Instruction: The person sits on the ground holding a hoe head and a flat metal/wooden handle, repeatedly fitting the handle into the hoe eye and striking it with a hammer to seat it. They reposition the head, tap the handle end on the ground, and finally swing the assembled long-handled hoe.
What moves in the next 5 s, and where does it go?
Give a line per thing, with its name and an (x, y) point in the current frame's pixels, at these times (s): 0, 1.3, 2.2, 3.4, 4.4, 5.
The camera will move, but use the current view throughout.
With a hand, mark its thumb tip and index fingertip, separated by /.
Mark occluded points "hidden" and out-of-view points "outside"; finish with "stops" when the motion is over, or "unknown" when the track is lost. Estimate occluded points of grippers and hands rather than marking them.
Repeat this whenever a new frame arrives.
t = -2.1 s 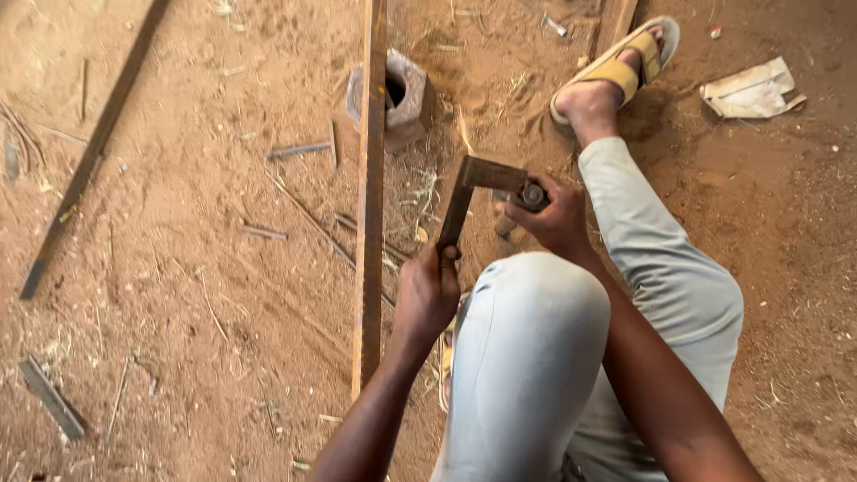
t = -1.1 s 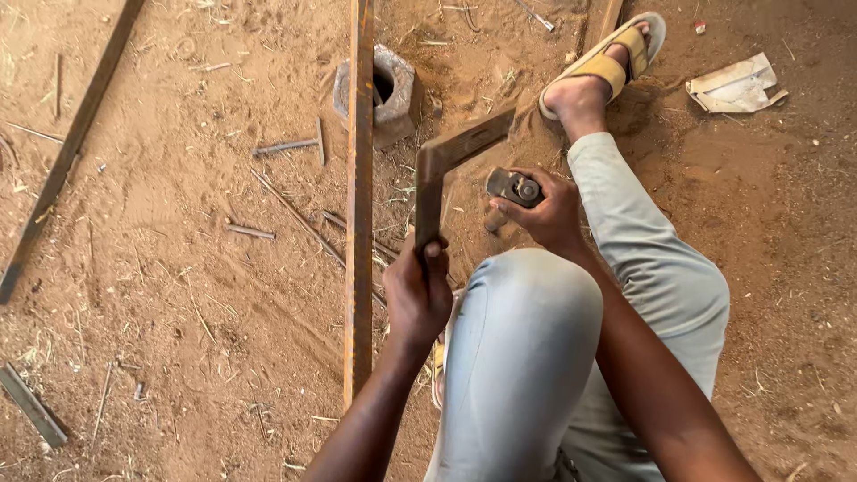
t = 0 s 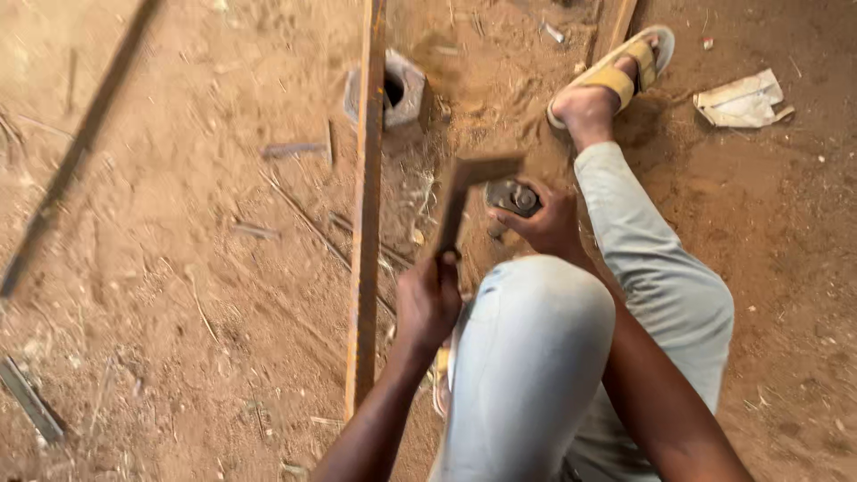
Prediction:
L-shaped metal try square: (457, 197) (433, 225) (459, 214) (447, 212) (469, 230) (472, 231)
ball-peen hammer with wooden handle: (514, 198) (506, 201) (482, 215) (481, 215) (503, 213) (504, 212)
left hand: (447, 250)/(452, 257) (432, 280)/(419, 271) (433, 263)/(430, 263) (418, 263)/(422, 259) (444, 266)/(444, 268) (458, 273)/(449, 262)
right hand: (493, 211)/(511, 183) (488, 217)/(503, 183) (467, 223)/(480, 194) (462, 226)/(477, 194) (483, 227)/(494, 194) (479, 224)/(495, 191)

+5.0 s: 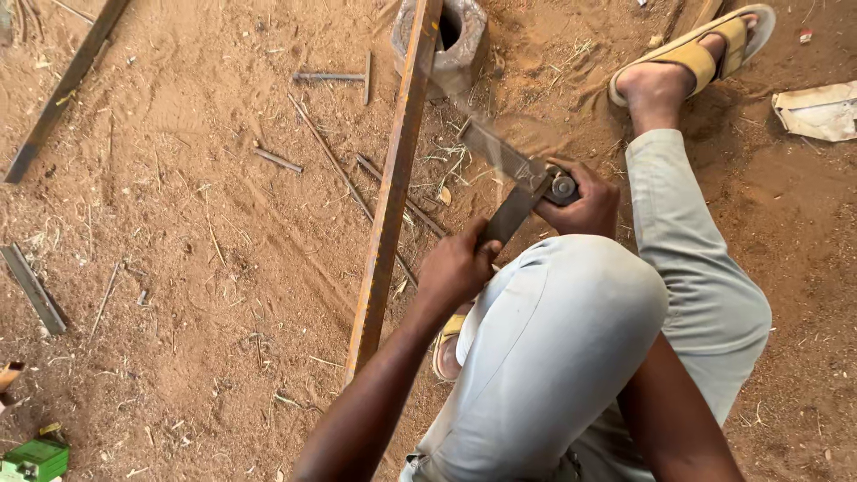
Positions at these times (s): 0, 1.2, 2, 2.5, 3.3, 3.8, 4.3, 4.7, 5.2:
L-shaped metal try square: (520, 201) (524, 174) (518, 171) (522, 172) (522, 186) (505, 168) (445, 182) (468, 179) (489, 178)
ball-peen hammer with wooden handle: (557, 186) (547, 185) (544, 179) (547, 178) (548, 178) (551, 171) (555, 173) (559, 169) (560, 160)
left hand: (496, 243)/(487, 229) (493, 226)/(490, 214) (486, 228)/(487, 216) (494, 225)/(488, 219) (494, 235)/(487, 233) (492, 217)/(489, 203) (447, 228)/(422, 224) (470, 217)/(462, 211) (486, 216)/(485, 224)

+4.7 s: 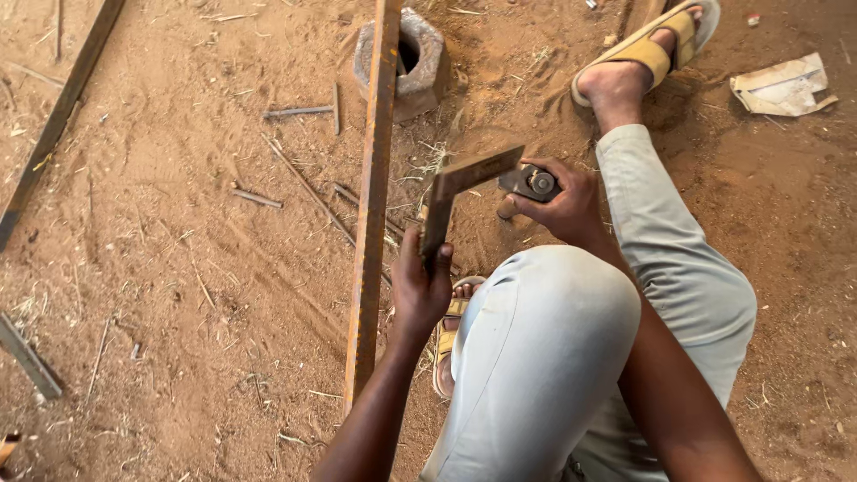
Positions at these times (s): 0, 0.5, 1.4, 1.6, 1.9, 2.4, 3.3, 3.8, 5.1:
L-shaped metal try square: (441, 204) (460, 201) (464, 200) (481, 188) (469, 196) (476, 189) (466, 190) (452, 201) (426, 271)
left hand: (447, 240)/(438, 235) (462, 238)/(462, 245) (469, 237)/(465, 248) (480, 227)/(476, 245) (478, 234)/(478, 250) (475, 231)/(465, 257) (467, 237)/(467, 255) (460, 239)/(461, 250) (432, 301)/(432, 307)

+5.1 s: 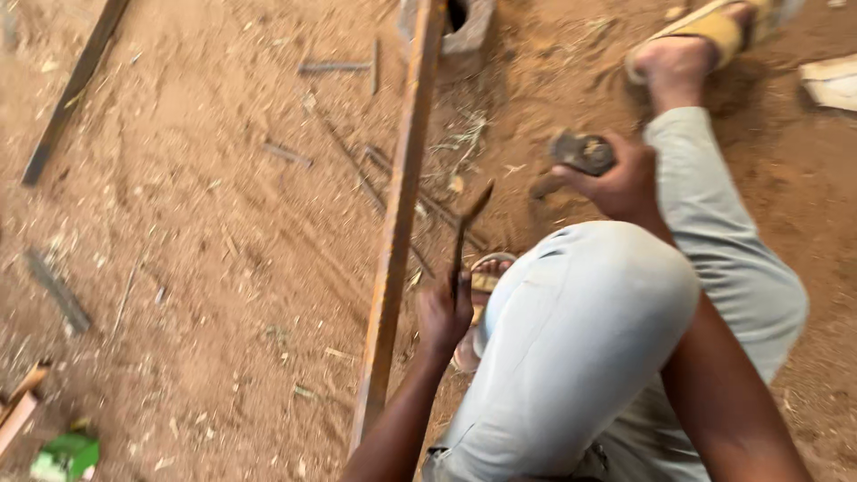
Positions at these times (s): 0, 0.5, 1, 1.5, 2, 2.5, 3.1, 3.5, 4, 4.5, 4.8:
L-shaped metal try square: (459, 241) (429, 304) (448, 334) stops
ball-peen hammer with wooden handle: (581, 154) (593, 146) (586, 141) (580, 135) (572, 139) (573, 141) (566, 158) (575, 156) (578, 154) stops
small metal wedge: hidden hidden hidden hidden (445, 188) (463, 175) hidden hidden hidden hidden (570, 138)
left hand: (465, 272)/(464, 278) (444, 336)/(420, 324) (436, 206)/(430, 188) (439, 189)/(439, 179) (439, 192)/(438, 181) (477, 179)/(473, 177) (554, 149)/(556, 150) (565, 162)/(570, 153) (568, 157)/(578, 140) (582, 151)/(583, 139) (569, 138)/(560, 139)
right hand: (557, 171)/(583, 151) (619, 141)/(608, 137) (629, 119)/(590, 129) (602, 107)/(586, 122) (595, 114)/(580, 124) (604, 120)/(579, 125) (588, 132)/(573, 119) (597, 129)/(582, 114) (602, 127)/(585, 111) stops

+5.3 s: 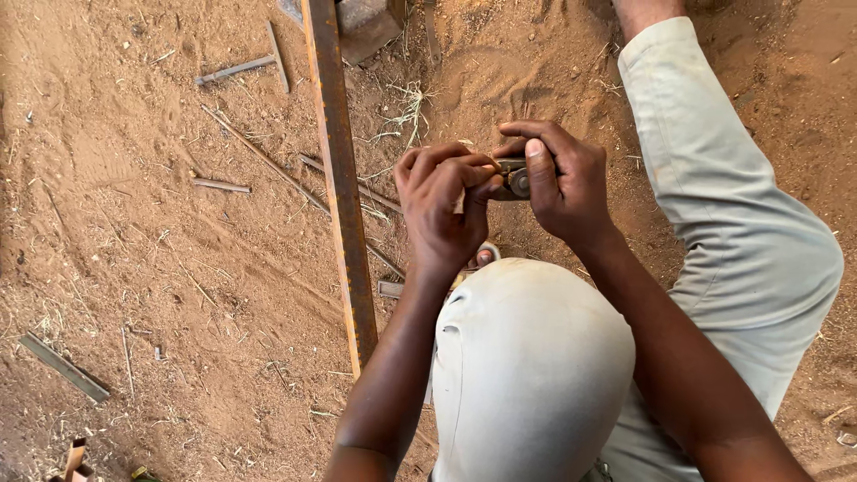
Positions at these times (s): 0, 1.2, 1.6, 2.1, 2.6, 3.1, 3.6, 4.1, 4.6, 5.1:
L-shaped metal try square: (428, 382) (428, 382) (428, 382) (428, 382) (428, 382) (428, 382) (428, 382) (422, 334) (386, 342) (433, 404)
ball-peen hammer with wooden handle: (513, 179) (509, 177) (494, 190) (501, 202) (512, 195) (472, 194) (484, 196) (484, 187) (489, 198) (492, 211)
small metal wedge: (498, 169) (477, 166) hidden hidden hidden hidden hidden hidden hidden hidden
left hand: (498, 173)/(487, 177) (481, 170)/(464, 172) (475, 178)/(458, 178) (485, 185)/(464, 182) (493, 185)/(477, 175) (452, 235)/(453, 169) (433, 305)/(419, 287) (435, 355)/(412, 346) (389, 375)/(406, 366) (408, 356)/(412, 356)
right hand: (530, 137)/(507, 125) (480, 179)/(485, 151) (468, 184)/(474, 163) (478, 186)/(484, 172) (485, 181)/(487, 173) (475, 190)/(488, 187) (496, 186)/(508, 185) (495, 172)/(505, 174) (498, 185)/(505, 184) (503, 201)/(513, 200)

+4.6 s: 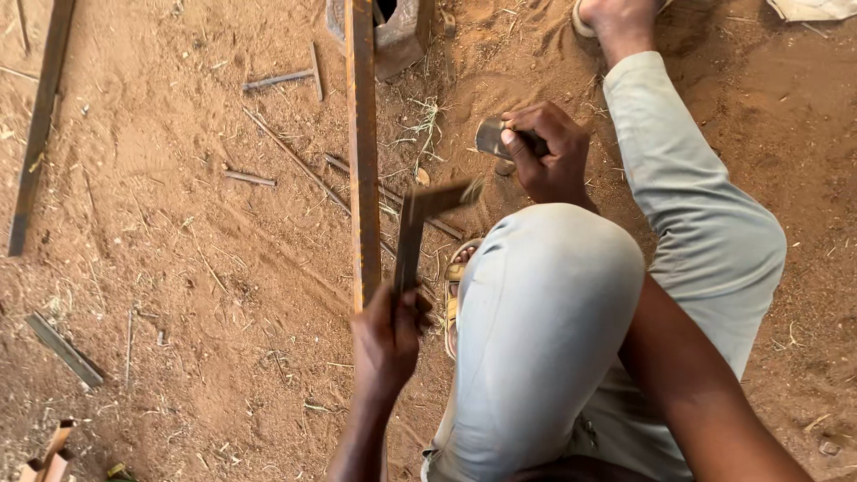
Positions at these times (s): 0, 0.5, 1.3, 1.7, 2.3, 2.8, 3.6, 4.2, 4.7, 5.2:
L-shaped metal try square: (411, 230) (566, 165) (552, 161) (540, 142) (608, 162) (586, 138) hidden hidden hidden hidden
left hand: (403, 293)/(418, 291) (433, 223)/(434, 233) (436, 228)/(433, 234) (436, 226)/(438, 227) (451, 230)/(442, 235) (448, 228)/(444, 228) (453, 214)/(447, 214) (457, 197)/(450, 204) (450, 189)/(443, 194) (451, 190)/(446, 193)
right hand: (506, 128)/(512, 127) (509, 140)/(518, 138) (508, 136)/(519, 138) (514, 133)/(524, 135) (510, 141)/(525, 138) (512, 135)/(525, 133) (511, 134)/(526, 132) stops

